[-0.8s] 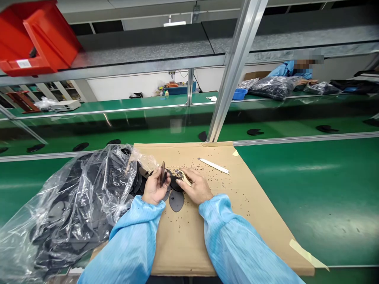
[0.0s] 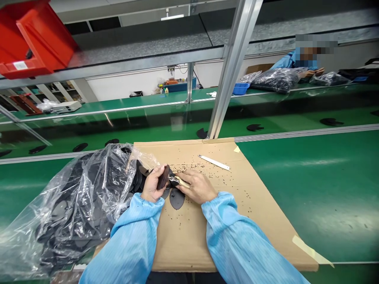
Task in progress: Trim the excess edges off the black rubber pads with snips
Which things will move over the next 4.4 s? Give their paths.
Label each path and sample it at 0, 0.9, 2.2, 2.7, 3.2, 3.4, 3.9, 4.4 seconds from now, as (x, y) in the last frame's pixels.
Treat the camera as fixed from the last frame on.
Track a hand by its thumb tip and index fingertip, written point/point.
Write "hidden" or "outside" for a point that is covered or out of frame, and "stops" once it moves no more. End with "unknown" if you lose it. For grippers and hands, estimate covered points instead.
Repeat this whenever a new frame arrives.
snips with cream handles: (178, 181) (187, 172) (212, 163) stops
black notched rubber pad: (163, 177) (169, 167) (141, 139) stops
black notched rubber pad: (202, 133) (202, 133) (202, 133) (201, 128) (193, 155) (190, 161) (188, 159) (186, 161)
left hand: (166, 166)/(166, 165) (165, 166)/(161, 163) (189, 134)/(185, 132) (198, 133)/(195, 128) (195, 164)/(193, 157) (186, 154)/(183, 153) (155, 134)/(150, 135) (167, 138)/(165, 140)
right hand: (178, 185)/(175, 177) (186, 175)/(188, 166) (171, 188)/(175, 189) (173, 185)/(176, 189) (193, 164)/(195, 159) (194, 166)/(191, 164) (190, 167)/(186, 164) (190, 164)/(188, 163)

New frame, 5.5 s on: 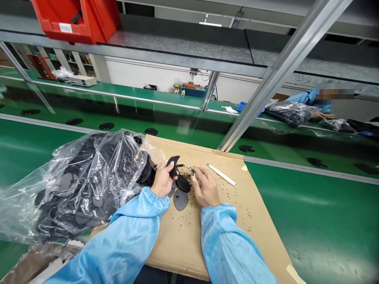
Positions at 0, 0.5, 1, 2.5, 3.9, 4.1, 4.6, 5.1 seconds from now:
snips with cream handles: (193, 174) (191, 174) (190, 175) (188, 182) (187, 185) (187, 182) (189, 183) (191, 185)
black notched rubber pad: (172, 165) (174, 166) (173, 165) (172, 171) stops
right hand: (194, 177)/(192, 167) (192, 179)/(189, 170) (192, 178)/(189, 171) (186, 184)/(181, 177) (184, 186)/(180, 178) stops

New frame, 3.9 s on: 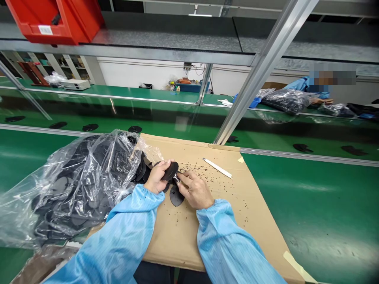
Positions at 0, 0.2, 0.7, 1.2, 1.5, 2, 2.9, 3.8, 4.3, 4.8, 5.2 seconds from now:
snips with cream handles: (178, 180) (177, 177) (177, 177) (178, 179) (189, 171) (190, 173) (211, 175) stops
black notched rubber pad: (171, 171) (169, 170) (167, 169) (166, 169) (161, 167) (161, 167) (172, 159) (177, 168) (179, 170) stops
black oval rubber pad: (179, 179) (179, 179) (179, 179) (179, 179) (179, 179) (179, 179) (193, 170) (187, 171) (184, 173) (184, 175) (181, 170)
left hand: (172, 160)/(172, 160) (171, 160)/(171, 161) (172, 162)/(172, 162) (170, 162)/(172, 162) (167, 162)/(170, 161) (167, 163)/(170, 161) (175, 160)/(171, 158) (182, 166)/(181, 163) (186, 171)/(184, 166) (186, 172)/(185, 168) (181, 165)/(180, 164)
right hand: (179, 181)/(175, 174) (180, 180)/(175, 172) (177, 183)/(175, 172) (178, 182)/(174, 174) (188, 174)/(188, 167) (187, 175)/(188, 169) (199, 164)/(198, 158) (192, 169)/(193, 163) (189, 169)/(189, 167) unknown

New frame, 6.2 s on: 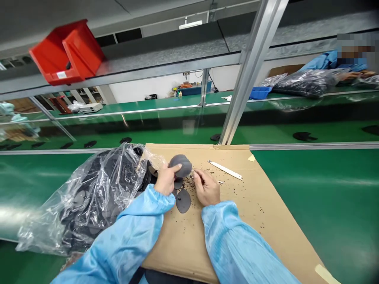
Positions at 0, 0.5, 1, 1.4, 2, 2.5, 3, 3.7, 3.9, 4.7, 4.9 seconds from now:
snips with cream handles: (217, 181) (217, 181) (217, 181) (217, 181) (198, 168) (188, 175) (189, 176) (191, 175) (188, 182) (185, 186) (186, 186)
black notched rubber pad: (180, 166) (160, 142) stops
black notched rubber pad: (215, 138) (215, 138) (217, 137) (202, 129) (170, 167) (167, 168) (168, 169) (175, 169) (171, 173) (175, 179) (175, 179)
left hand: (181, 162)/(178, 159) (191, 143)/(192, 140) (217, 141)/(211, 135) (205, 131)/(203, 132) (178, 168)/(174, 169) (175, 167)/(172, 170) (176, 167)/(173, 170) (175, 165)/(172, 166) (173, 164)/(174, 166) (179, 170)/(180, 168) (179, 169)/(180, 168)
right hand: (195, 174)/(191, 171) (194, 176)/(188, 178) unknown

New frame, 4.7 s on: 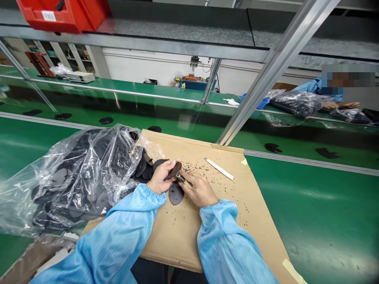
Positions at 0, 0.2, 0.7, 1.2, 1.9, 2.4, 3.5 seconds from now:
snips with cream handles: (182, 179) (182, 179) (184, 174) (186, 179) (191, 188) stops
black notched rubber pad: (174, 170) (174, 170) (176, 157) (172, 159) (182, 166) stops
dark grey oval rubber pad: (176, 194) (176, 194) (176, 194) (184, 178) (184, 170) (185, 174) (183, 170)
left hand: (177, 162)/(178, 160) (178, 161)/(179, 160) (174, 156)/(169, 158) (177, 159)/(173, 158) (187, 170)/(184, 162) (188, 173)/(186, 167) (185, 166)/(185, 171)
right hand: (181, 181)/(177, 174) (182, 181)/(176, 174) (180, 179)/(180, 174) (185, 174)/(182, 176) (189, 169)/(190, 168) (188, 170)/(192, 183) (189, 173)/(184, 170)

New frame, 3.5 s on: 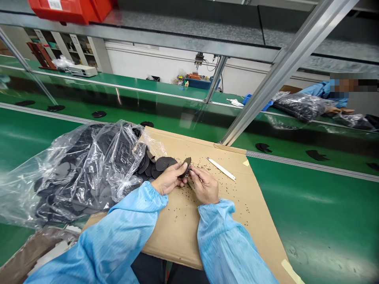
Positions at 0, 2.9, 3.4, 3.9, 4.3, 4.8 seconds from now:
snips with cream handles: (193, 186) (193, 186) (193, 186) (193, 186) (187, 180) (202, 170)
black notched rubber pad: (185, 166) (169, 126) stops
black notched rubber pad: (263, 148) hidden hidden (236, 155) (181, 159) (180, 161)

